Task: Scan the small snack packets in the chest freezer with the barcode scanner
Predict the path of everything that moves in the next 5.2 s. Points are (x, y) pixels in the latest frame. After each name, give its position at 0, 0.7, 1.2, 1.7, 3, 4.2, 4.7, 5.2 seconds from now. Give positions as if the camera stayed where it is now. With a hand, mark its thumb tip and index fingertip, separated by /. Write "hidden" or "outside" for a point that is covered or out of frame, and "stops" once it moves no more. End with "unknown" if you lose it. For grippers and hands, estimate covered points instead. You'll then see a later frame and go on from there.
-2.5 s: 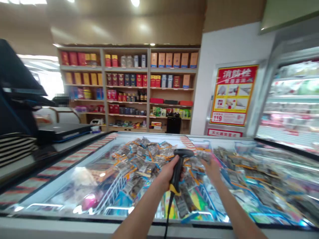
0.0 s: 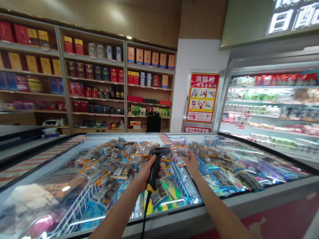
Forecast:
black and yellow barcode scanner: (156, 167) (163, 167) (167, 169) (162, 170) (165, 156) (166, 161) stops
small clear snack packet: (182, 152) (172, 160) hidden hidden hidden hidden hidden hidden
small blue-edged snack packet: hidden hidden (219, 176) (190, 155) (189, 153) hidden hidden hidden
small blue-edged snack packet: hidden hidden hidden hidden hidden hidden (230, 165) (187, 151)
left hand: (155, 156)/(160, 164) (163, 157)/(168, 164) (167, 159)/(171, 167) (163, 157)/(168, 165) (168, 147)/(170, 155) (168, 153)/(172, 158) (169, 154)/(173, 160) (167, 153)/(171, 161)
right hand: (183, 156)/(184, 150) (174, 161)/(172, 157) (215, 175)/(222, 174) (193, 155)/(195, 153) (192, 151)/(194, 149) (212, 157)/(213, 154) (235, 161)/(236, 164) (191, 150)/(193, 149)

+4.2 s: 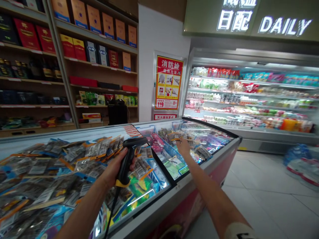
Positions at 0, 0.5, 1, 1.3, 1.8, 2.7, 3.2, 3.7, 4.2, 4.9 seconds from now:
small blue-edged snack packet: hidden (190, 146) (152, 142) (156, 140) (145, 149) (141, 148) hidden hidden hidden hidden
small orange-edged snack packet: hidden hidden hidden hidden hidden hidden (156, 138) (153, 143) (141, 145) hidden
left hand: (129, 149)/(134, 155) (130, 150)/(136, 156) (127, 150)/(133, 158) (130, 152)/(133, 163) (126, 149)/(130, 159) (124, 149)/(129, 158) (124, 148)/(129, 156) (125, 148)/(130, 155) (124, 148)/(129, 154) (128, 148)/(132, 155)
right hand: (177, 142)/(178, 139) (194, 142)/(195, 144) (158, 139)/(160, 137) (161, 138)/(163, 137) (153, 141)/(152, 141) (177, 138)/(176, 133) (161, 140)/(162, 139) (157, 143)/(157, 141) (144, 142)/(146, 138) (170, 140)/(171, 136)

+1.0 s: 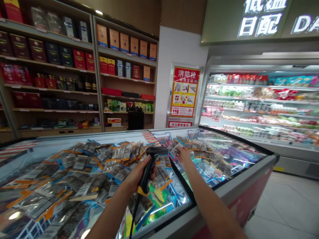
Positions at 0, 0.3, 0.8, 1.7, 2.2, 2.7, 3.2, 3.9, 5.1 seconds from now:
black and yellow barcode scanner: (149, 169) (150, 170) (146, 168) (145, 166) (146, 167) (147, 166) (145, 164) (149, 166) (144, 164)
small blue-edged snack packet: (173, 151) (178, 149) (166, 156) (163, 155) hidden hidden hidden hidden hidden
small orange-edged snack packet: hidden hidden hidden hidden (175, 146) (172, 151) (160, 152) hidden hidden
small orange-edged snack packet: hidden hidden hidden hidden hidden hidden hidden (187, 148) (164, 153)
left hand: (151, 156)/(156, 165) (153, 158)/(156, 170) (149, 155)/(153, 165) (148, 155)/(151, 164) (148, 154)/(152, 162) (149, 153)/(153, 162) (148, 153)/(152, 160) (151, 154)/(155, 162) (145, 153)/(149, 160)
right hand: (177, 147)/(179, 146) (180, 147)/(182, 146) (171, 149)/(170, 149) (197, 147)/(195, 142) (180, 149)/(180, 148) (176, 151)/(176, 149) (163, 149)/(164, 145) (189, 149)/(190, 145) (170, 149)/(169, 146)

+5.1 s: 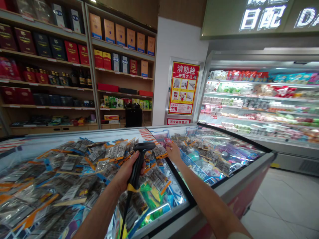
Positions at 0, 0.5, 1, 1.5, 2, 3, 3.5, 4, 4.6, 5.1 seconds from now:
small orange-edged snack packet: hidden hidden hidden (180, 152) (171, 145) hidden hidden hidden hidden hidden
right hand: (168, 148)/(166, 144) (181, 151)/(180, 151) (178, 150)/(178, 149) (181, 155)/(183, 154) (174, 149)/(175, 147) (204, 145)/(209, 142) unknown

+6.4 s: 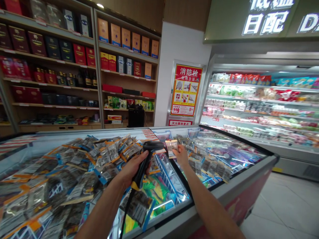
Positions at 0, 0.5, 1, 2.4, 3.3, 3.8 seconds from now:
small orange-edged snack packet: (171, 148) (171, 148) hidden (161, 159) hidden hidden
small clear snack packet: hidden hidden hidden (178, 145) (162, 155) (159, 151)
left hand: (148, 151)/(151, 162) (149, 151)/(152, 160) (147, 149)/(150, 157) (150, 153)/(154, 161) (142, 149)/(145, 159) (143, 150)/(146, 160)

